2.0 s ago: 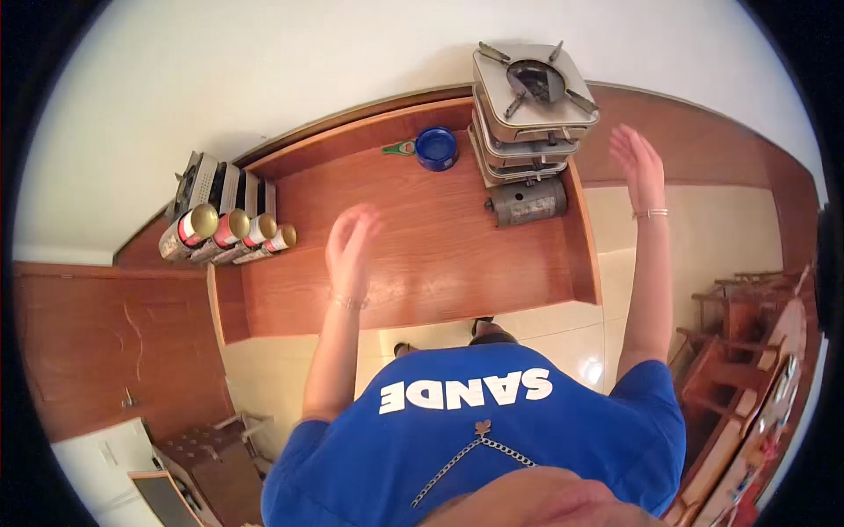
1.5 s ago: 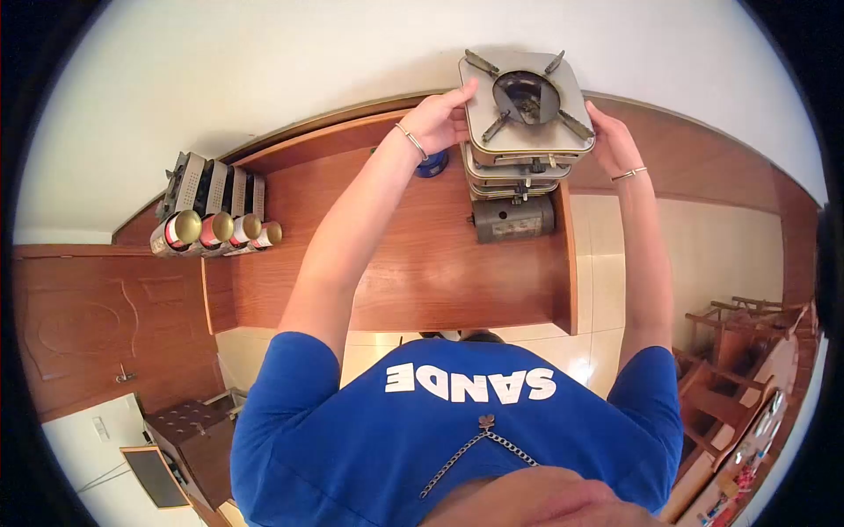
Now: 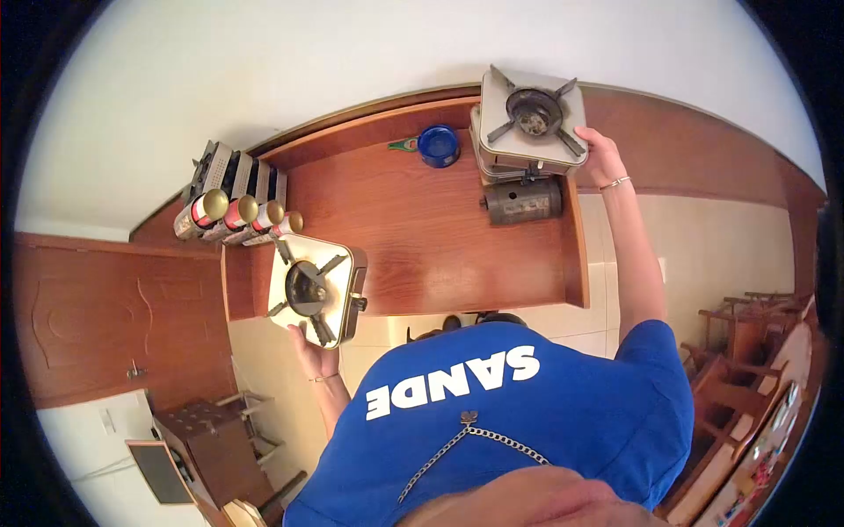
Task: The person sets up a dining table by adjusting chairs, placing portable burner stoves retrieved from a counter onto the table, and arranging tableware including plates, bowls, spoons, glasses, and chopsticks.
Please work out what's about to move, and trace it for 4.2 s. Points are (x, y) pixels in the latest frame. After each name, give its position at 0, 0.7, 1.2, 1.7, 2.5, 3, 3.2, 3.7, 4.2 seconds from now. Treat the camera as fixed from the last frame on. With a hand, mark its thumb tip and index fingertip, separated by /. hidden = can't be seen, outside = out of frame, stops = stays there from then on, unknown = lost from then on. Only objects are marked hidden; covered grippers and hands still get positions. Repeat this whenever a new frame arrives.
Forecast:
square steel portable burner stove: (314, 290) (339, 257) (364, 260) (372, 242) (378, 228) (369, 242) (371, 254) (369, 230) (373, 197)
square steel portable burner stove: (531, 121) (570, 438) (495, 476) (479, 481) (510, 507) (545, 494) (556, 489) (547, 477) (547, 477)
left hand: (288, 326)/(304, 318) (295, 279)/(323, 256) (309, 254)/(345, 246) (326, 229)/(356, 227) (335, 230)/(364, 215) (322, 250)/(349, 235) (328, 261)/(356, 244) (328, 232)/(354, 222) (343, 171)/(361, 175)
right hand: (579, 131)/(572, 133) (560, 469)/(564, 457) (474, 498)/(484, 489) (459, 498)/(473, 492) (499, 521)/(501, 513) (537, 501)/(536, 497) (544, 495)/(545, 490) (532, 502)/(536, 493) (412, 345)/(420, 326)

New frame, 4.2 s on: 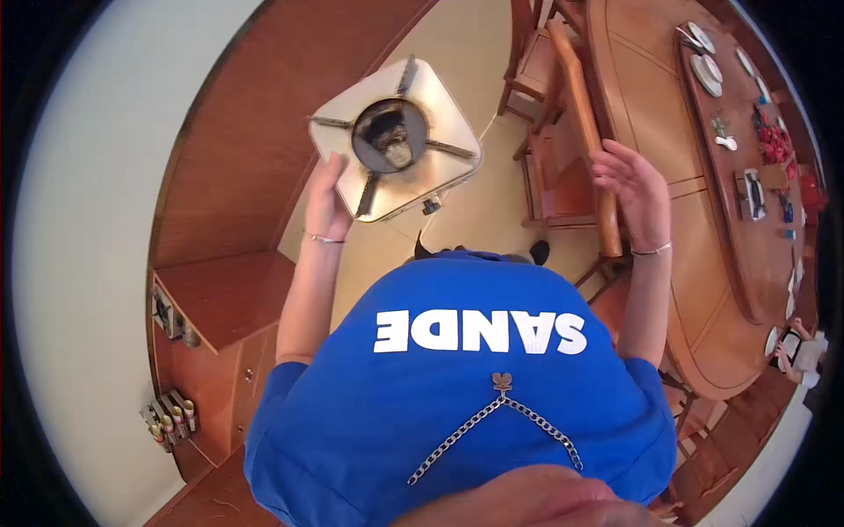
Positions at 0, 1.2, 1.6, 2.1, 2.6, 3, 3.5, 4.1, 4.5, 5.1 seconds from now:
square steel portable burner stove: (393, 140) outside outside outside outside outside outside outside outside outside
left hand: (331, 153)/(352, 143) (297, 20)/(311, 22) outside outside outside outside outside outside outside outside
right hand: (640, 156)/(610, 145) outside outside outside outside outside outside outside outside (387, 13)/(375, 18)

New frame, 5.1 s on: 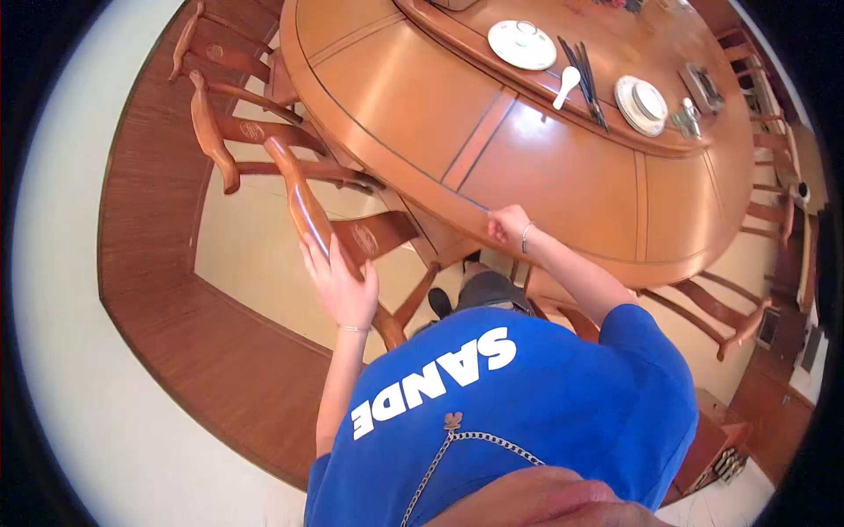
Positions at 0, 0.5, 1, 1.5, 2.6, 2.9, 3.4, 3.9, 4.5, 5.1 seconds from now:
white plate with patterned rim: (522, 45) (522, 45) (522, 45) (522, 45) (470, 73) (426, 105) (420, 114) stops
small greenish drinking glass: (525, 32) (525, 32) (525, 32) (525, 32) (478, 52) (428, 84) (419, 94) stops
stack of small white patterned bowls: (646, 103) (646, 103) (646, 103) (646, 103) (646, 103) (646, 103) (646, 103) (646, 103) (645, 100) (622, 126)
small white patterned bowl: (649, 100) (649, 100) (649, 100) (649, 100) (649, 100) (649, 100) (649, 100) (649, 100) (646, 99) (624, 125)
left hand: (366, 264)/(335, 235) (354, 272)/(331, 252) (354, 272)/(335, 253) (356, 261)/(345, 248) unknown
right hand: (490, 205)/(492, 221) (484, 337)/(502, 341) (510, 286)/(513, 284) (538, 71)/(535, 80) (487, 93)/(486, 95) (449, 121)/(447, 122) (440, 128)/(439, 131) (521, 108)/(519, 118) (645, 107)/(645, 108) (624, 139)/(621, 135)

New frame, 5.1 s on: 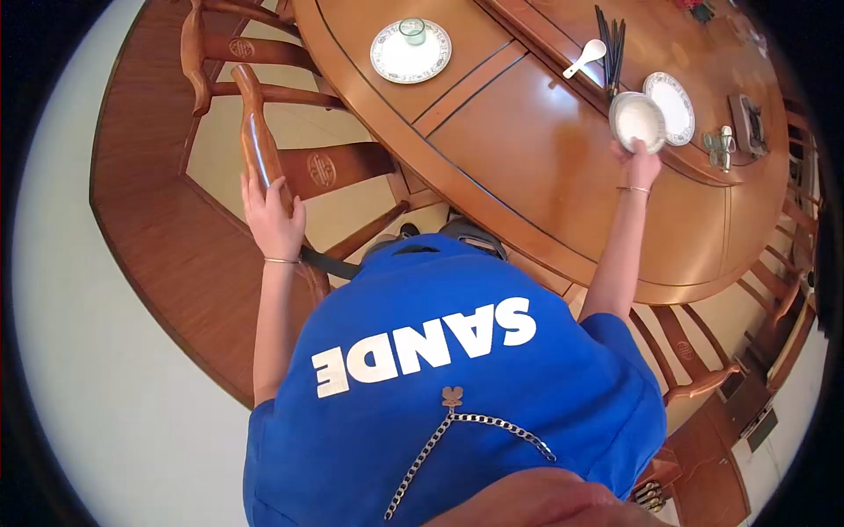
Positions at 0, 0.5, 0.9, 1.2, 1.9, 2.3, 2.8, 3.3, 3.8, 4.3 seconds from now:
stack of small white patterned bowls: (637, 124) (491, 146) (493, 141) (492, 141) (442, 147) (417, 153) (430, 166) (454, 176) (465, 183) (453, 172)
small white patterned bowl: (640, 124) (491, 145) (493, 140) (493, 140) (441, 147) (417, 153) (429, 167) (454, 177) (469, 186) (470, 188)
white plate with patterned rim: (670, 108) (670, 108) (670, 108) (670, 108) (669, 115) (602, 136) (513, 139) stops
left hand: (297, 194)/(289, 178) (468, 159)/(449, 134) (482, 149)/(474, 131) (481, 148)/(479, 132) (434, 163)/(433, 140) (407, 171)/(408, 141) (418, 181)/(427, 148) (446, 187)/(448, 153) (466, 176)/(470, 161) (443, 145)/(472, 158)
right hand: (634, 139)/(634, 132) (502, 160)/(498, 152) (505, 150)/(508, 142) (635, 126)/(627, 141) (670, 142)/(668, 147) (606, 167)/(603, 172) (523, 163)/(522, 171) (508, 167)/(512, 190) (490, 187)/(496, 211) (496, 188)/(498, 214)

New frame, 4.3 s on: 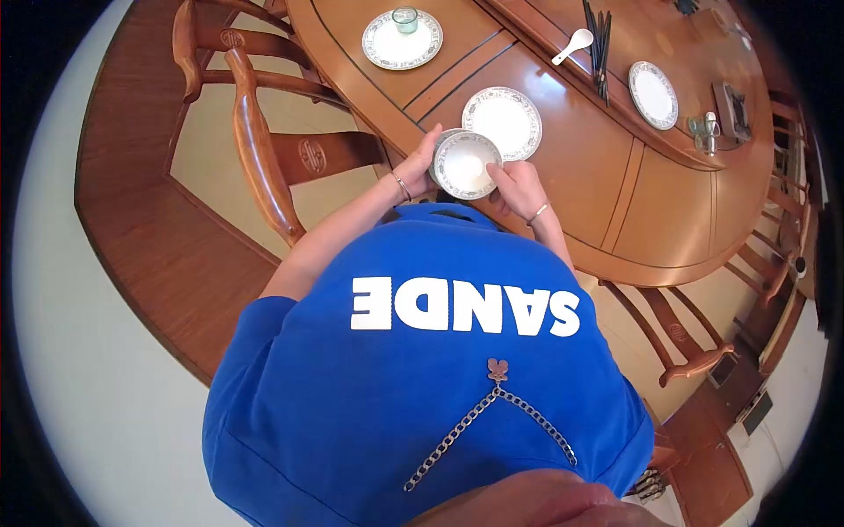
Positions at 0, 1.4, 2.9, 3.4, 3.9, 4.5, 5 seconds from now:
stack of small white patterned bowls: (448, 152) (447, 144) (460, 148) (442, 144) (433, 139) (433, 145) (433, 150)
small white patterned bowl: (468, 165) (504, 119) stops
small greenish drinking glass: (702, 141) (702, 141) (702, 141) (702, 141) (703, 126) (517, 114) (510, 114)
left hand: (439, 125)/(467, 139) (437, 129)/(445, 127) (459, 143)/(459, 129) (442, 142)/(441, 130) (433, 137)/(428, 126) (430, 145)/(426, 130) (430, 151)/(429, 133)
right hand: (493, 165)/(495, 191) (564, 104)/(563, 117) (491, 142)/(502, 155) (704, 126)/(711, 129) (699, 123)/(698, 127) (522, 131)/(519, 126) (556, 118)/(560, 103)

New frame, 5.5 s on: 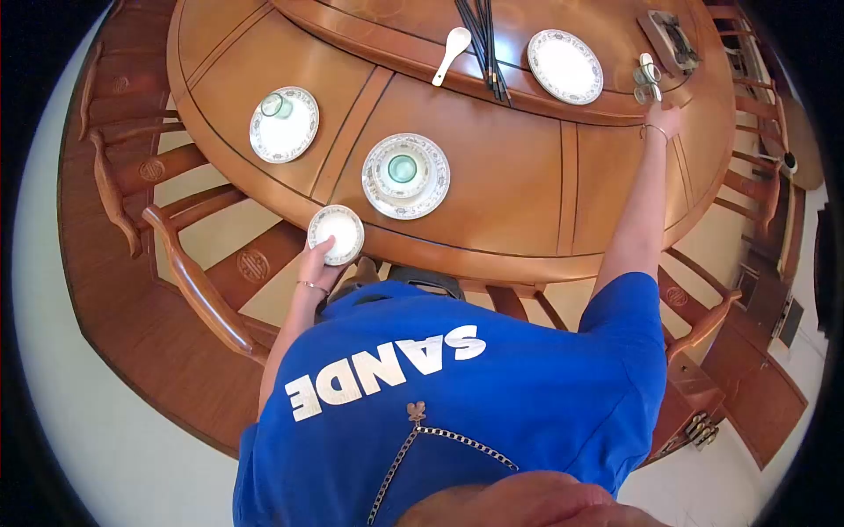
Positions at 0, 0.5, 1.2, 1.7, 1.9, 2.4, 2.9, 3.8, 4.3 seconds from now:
white ceramic soup spoon: (650, 75) (653, 86) (666, 89) (524, 144) (438, 171) (417, 179) (424, 179) stops
white ceramic soup spoon: hidden hidden (648, 73) (648, 73) (648, 73) (648, 73) (648, 73) (646, 73) (658, 145)
left hand: (335, 239)/(330, 221) (330, 234)/(326, 219) (329, 231)/(323, 216) (326, 234)/(321, 215) (323, 236)/(321, 216) (313, 245)/(311, 221) (320, 243)/(323, 221) (331, 236)/(324, 223) (337, 228)/(334, 211)
right hand: (655, 101)/(668, 104) (656, 105)/(658, 94) (660, 108)/(657, 114) (536, 187)/(537, 186) (457, 204)/(460, 203) (422, 207)/(428, 206) (471, 184)/(484, 173) (648, 89)/(650, 85) (644, 157)/(646, 162)

